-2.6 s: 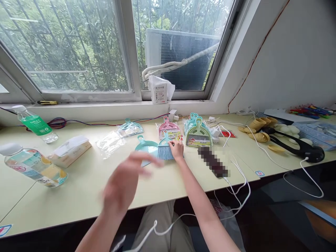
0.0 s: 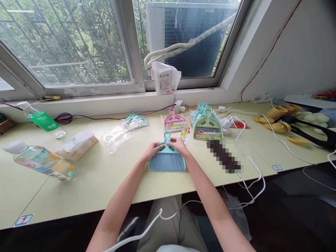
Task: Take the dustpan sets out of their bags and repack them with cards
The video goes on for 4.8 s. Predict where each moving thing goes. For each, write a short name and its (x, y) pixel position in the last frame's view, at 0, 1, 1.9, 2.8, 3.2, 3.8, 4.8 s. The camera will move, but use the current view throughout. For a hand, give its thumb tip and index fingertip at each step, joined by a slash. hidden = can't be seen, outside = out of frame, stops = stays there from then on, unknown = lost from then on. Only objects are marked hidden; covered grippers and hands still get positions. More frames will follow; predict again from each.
teal dustpan: (167, 155) (155, 138) (160, 137) stops
teal hand brush with blue bristles: (167, 157) (156, 139) (160, 137) (161, 137) (160, 138) (160, 138) (160, 134)
yellow-green printed label card: (185, 134) (176, 142) (167, 139) (165, 140) (165, 142) (174, 130) (165, 138)
left hand: (165, 145)/(164, 150) (153, 139)/(150, 135) (156, 138)/(155, 135) (160, 144)/(156, 135) (159, 143)/(155, 135) (157, 139)/(155, 136) (161, 143)/(155, 135)
right hand: (166, 144)/(167, 141) (176, 139)/(177, 134) (167, 143)/(164, 133) (166, 140)/(168, 131) (168, 138)/(171, 139) (176, 134)/(176, 133) (166, 140)/(170, 139)

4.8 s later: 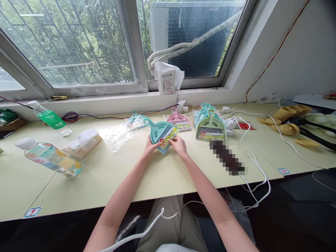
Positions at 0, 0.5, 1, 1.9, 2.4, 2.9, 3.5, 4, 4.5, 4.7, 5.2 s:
clear plastic bag: (119, 137) (119, 137) (120, 140) (134, 126) (143, 123) (144, 125) (148, 128) (153, 130) (157, 132) stops
left hand: (163, 142)/(157, 134) (159, 139)/(158, 133) (136, 139)/(137, 136) (137, 141)/(141, 130) (147, 141)/(154, 132) (152, 140)/(154, 130) (156, 138)/(155, 131) (155, 139)/(156, 134) (157, 139)/(156, 131) (156, 139)/(155, 131) (154, 138)/(152, 130)

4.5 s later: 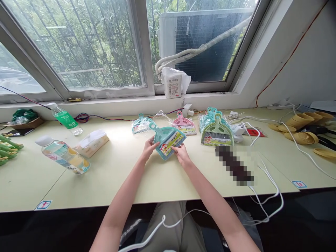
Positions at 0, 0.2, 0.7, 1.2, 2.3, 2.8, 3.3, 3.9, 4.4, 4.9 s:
teal dustpan: (168, 140) (168, 140) (166, 140) (171, 136) (162, 141) (158, 146) (157, 147) (161, 142) (170, 133) (175, 133)
teal hand brush with blue bristles: (169, 139) (168, 139) (167, 138) (171, 135) (164, 140) (159, 144) (158, 145) (163, 141) (171, 133) (176, 132)
yellow-green printed label card: (172, 143) (172, 143) (171, 141) (174, 141) (170, 142) (167, 146) (165, 146) (170, 141) (175, 137) (179, 136)
clear plastic bag: (162, 135) (162, 135) (161, 136) (165, 133) (155, 142) (149, 149) (148, 150) (154, 143) (166, 131) (173, 133)
left hand: (161, 142)/(160, 134) (161, 142)/(160, 134) (158, 141)/(157, 133) (166, 144)/(169, 142) (162, 147)/(169, 139) (162, 147)/(165, 136) (162, 145)/(163, 136) (166, 146)/(170, 136) (169, 144)/(166, 135) (169, 140)/(172, 139)
right hand: (171, 147)/(177, 142) (170, 146)/(174, 143) (170, 144)/(172, 142) (173, 143)/(176, 140) (167, 147)/(168, 144) (164, 151)/(164, 147) (164, 150)/(163, 147) (167, 146)/(168, 144) (173, 141)/(175, 139) (177, 139)/(178, 138)

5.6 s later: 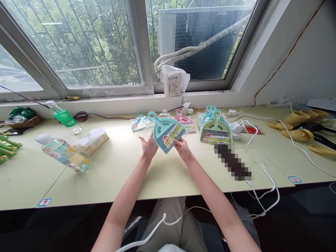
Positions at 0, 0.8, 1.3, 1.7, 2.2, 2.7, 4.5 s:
left hand: (141, 133)/(158, 128) (163, 137)/(165, 134) (164, 138)/(163, 136) (166, 140)/(164, 135) (157, 138)/(155, 134) (162, 143)/(162, 141) (159, 136)/(156, 130)
right hand: (173, 139)/(173, 136) (172, 139)/(174, 137) (170, 142)/(173, 137) (172, 141)/(174, 137) (183, 138)/(180, 132) (176, 136)/(175, 137) (179, 137)/(180, 133)

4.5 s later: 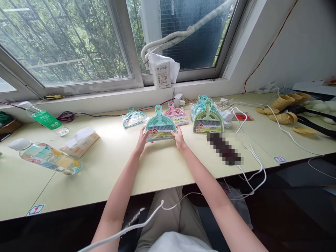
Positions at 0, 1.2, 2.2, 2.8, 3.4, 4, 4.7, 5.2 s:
teal dustpan: (160, 127) hidden (135, 116) stops
teal hand brush with blue bristles: (160, 127) hidden (135, 115) stops
yellow-green printed label card: (160, 134) hidden (137, 119) stops
clear plastic bag: (160, 130) hidden (134, 117) stops
pink dustpan: (176, 115) (176, 115) (175, 114) (167, 126) (149, 122) (159, 128) (160, 127) (152, 130)
pink hand brush with white bristles: (176, 115) (176, 115) (176, 114) (167, 126) (150, 122) (160, 128) (160, 128) (153, 131)
yellow-green printed label card: (179, 120) (179, 120) (177, 119) (170, 129) (156, 125) (163, 133) (164, 133) (171, 130)
clear plastic bag: (177, 117) (177, 117) (177, 115) (171, 127) (152, 123) (152, 124) (126, 132) (120, 131)
right hand: (171, 131)/(173, 126) (165, 131)/(165, 127) (175, 129)/(174, 123) (167, 133)/(162, 132) (165, 130)/(161, 130) (167, 130)/(168, 127) (169, 129)/(170, 126) (173, 129)/(173, 129)

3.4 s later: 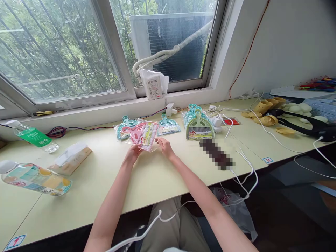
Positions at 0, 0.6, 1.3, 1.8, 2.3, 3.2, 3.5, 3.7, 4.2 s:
pink dustpan: (142, 134) (152, 138) (153, 138) (145, 141) (153, 146) (159, 153) (152, 149) (148, 145) (144, 148)
pink hand brush with white bristles: (143, 134) (153, 138) (154, 139) (147, 142) (154, 148) (157, 152) (176, 144) (174, 140) (167, 146)
yellow-green printed label card: (149, 136) (156, 144) (157, 144) (164, 140) (171, 136) stops
clear plastic bag: (143, 135) (144, 136) (117, 146) (111, 146) stops
left hand: (141, 144)/(142, 139) (137, 138)/(145, 137) (133, 138)/(132, 135) (136, 139)/(138, 137) (144, 141)/(147, 139) (153, 143)/(157, 141) (143, 141)/(146, 139) (136, 139)/(139, 137) (135, 145)/(135, 144)
right hand: (158, 140)/(154, 140) (160, 139)/(161, 136) (163, 139)/(163, 136) (166, 139)/(167, 138) (173, 136)/(174, 135) (162, 139)/(162, 145) (177, 132)/(171, 141) (178, 131)/(175, 139) (173, 137)/(173, 136)

